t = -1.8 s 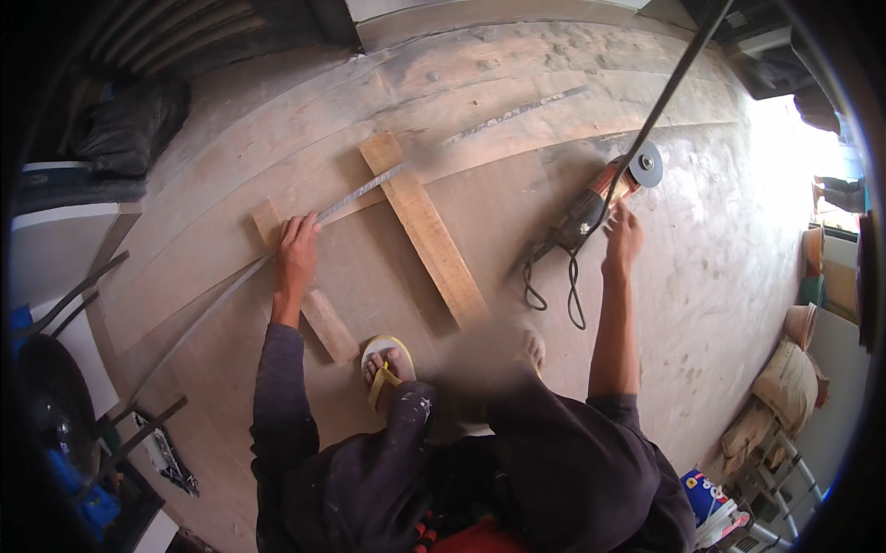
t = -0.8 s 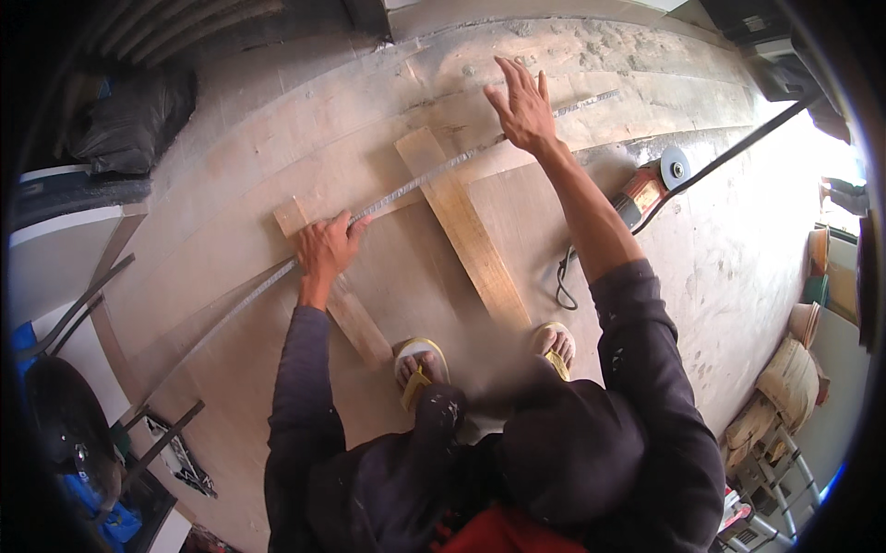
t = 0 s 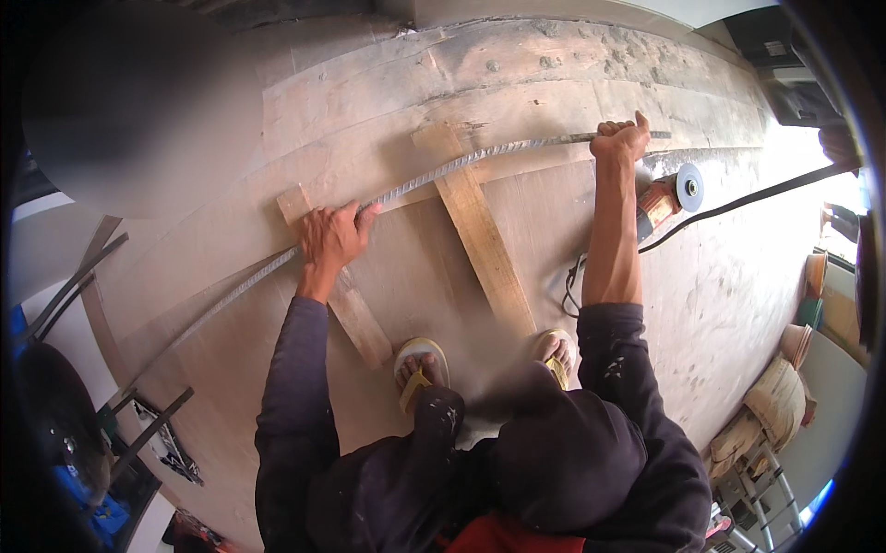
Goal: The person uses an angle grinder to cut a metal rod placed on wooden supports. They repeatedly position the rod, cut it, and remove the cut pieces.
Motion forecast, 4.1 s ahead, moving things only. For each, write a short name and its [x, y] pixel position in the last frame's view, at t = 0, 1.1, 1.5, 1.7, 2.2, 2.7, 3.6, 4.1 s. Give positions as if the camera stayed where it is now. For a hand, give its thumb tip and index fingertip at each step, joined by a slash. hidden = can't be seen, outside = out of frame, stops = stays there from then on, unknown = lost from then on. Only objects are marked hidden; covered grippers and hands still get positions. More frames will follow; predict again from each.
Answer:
long steel rebar rod: [330, 232] [315, 239] [315, 235] [316, 233] [335, 202] [373, 120] [395, 94] hidden
short steel rebar piece: [581, 138] [556, 110] [622, 132] [612, 171] [643, 315] [613, 434] [426, 534] hidden
left hand: [373, 206]/[348, 223] [365, 208]/[338, 224] [372, 200]/[346, 218] [372, 199]/[345, 216] [369, 193]/[346, 202] [372, 146]/[354, 151] [441, 169]/[431, 148] [330, 186]/[326, 167]
right hand: [635, 112]/[628, 126] [589, 71]/[583, 76] [657, 99]/[644, 91] [614, 145]/[595, 130] [672, 313]/[646, 304] [622, 449]/[613, 441] [422, 532]/[413, 534] [517, 471]/[511, 470]

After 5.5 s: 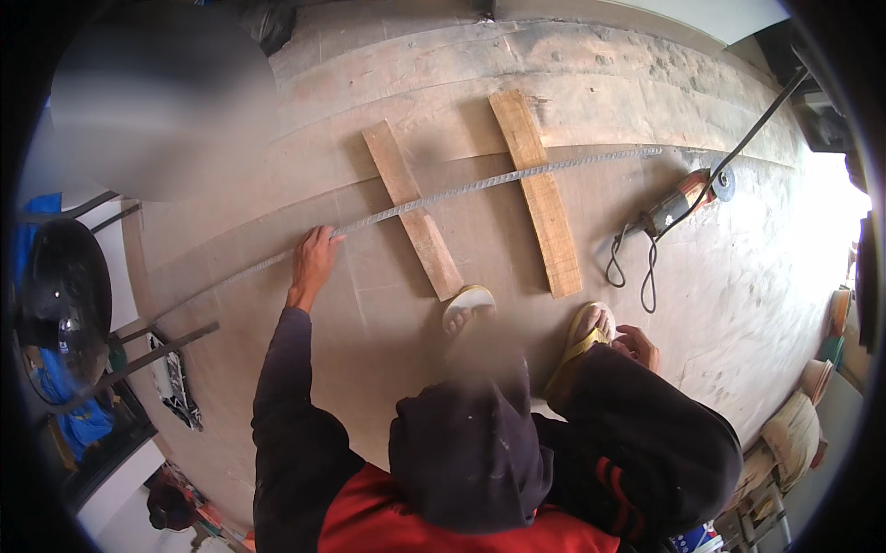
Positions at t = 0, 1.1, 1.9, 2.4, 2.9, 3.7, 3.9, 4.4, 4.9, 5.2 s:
red angle grinder: [687, 198] [687, 198] [716, 231] [728, 246] [645, 200] [669, 241] [670, 247] [672, 238] [663, 207] [651, 219]
long steel rebar rod: [363, 223] [388, 208] [403, 200] stops
left hand: [339, 234]/[331, 232] [346, 234]/[334, 220] [572, 258]/[568, 235] [699, 331]/[693, 277] [612, 283]/[587, 222] [624, 318]/[609, 264] [628, 325]/[611, 273] [635, 322]/[618, 264] [631, 302]/[640, 250] [618, 318]/[632, 278]
right hand: [616, 344]/[619, 330] [668, 285]/[655, 280] [710, 226]/[706, 217] [724, 280]/[701, 208] [672, 211]/[614, 196] [698, 258]/[657, 221] [698, 259]/[659, 228] [696, 255]/[656, 222] [670, 281]/[611, 226] [636, 292]/[603, 219]

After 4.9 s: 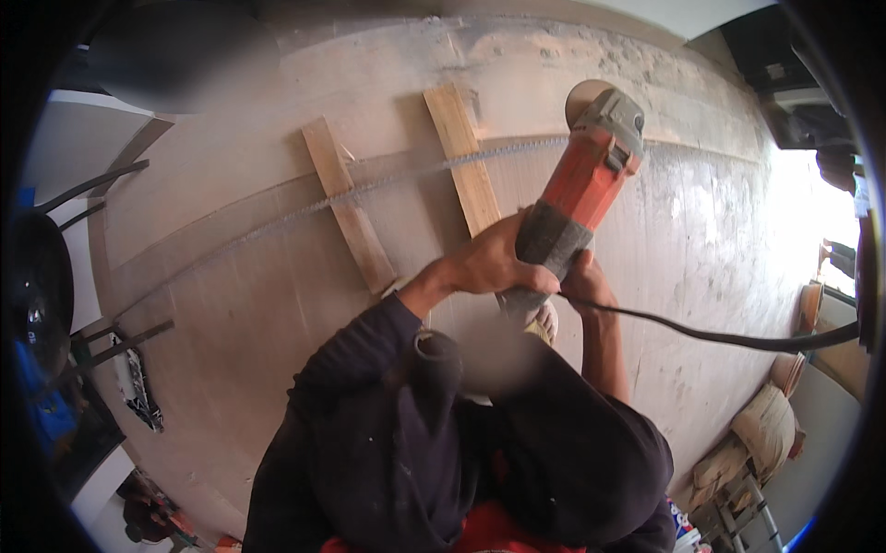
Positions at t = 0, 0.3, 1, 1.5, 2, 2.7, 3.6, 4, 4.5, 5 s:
red angle grinder: [583, 185] [568, 198] [504, 167] [461, 159] [461, 156] [454, 159] [457, 154] stops
long steel rebar rod: [346, 195] [346, 195] [361, 189] [362, 162] [362, 156] [363, 158] [367, 159] stops
left hand: [553, 286]/[566, 234] [541, 305]/[561, 264] [363, 197]/[358, 187] [367, 163]/[366, 157] [369, 155]/[360, 158] [370, 154]/[358, 162] stops
right hand: [597, 264]/[538, 213] [555, 275]/[524, 204] [489, 214]/[511, 176] [462, 210]/[480, 180] [461, 205]/[476, 179] [452, 207]/[468, 181] [455, 208]/[473, 194] stops

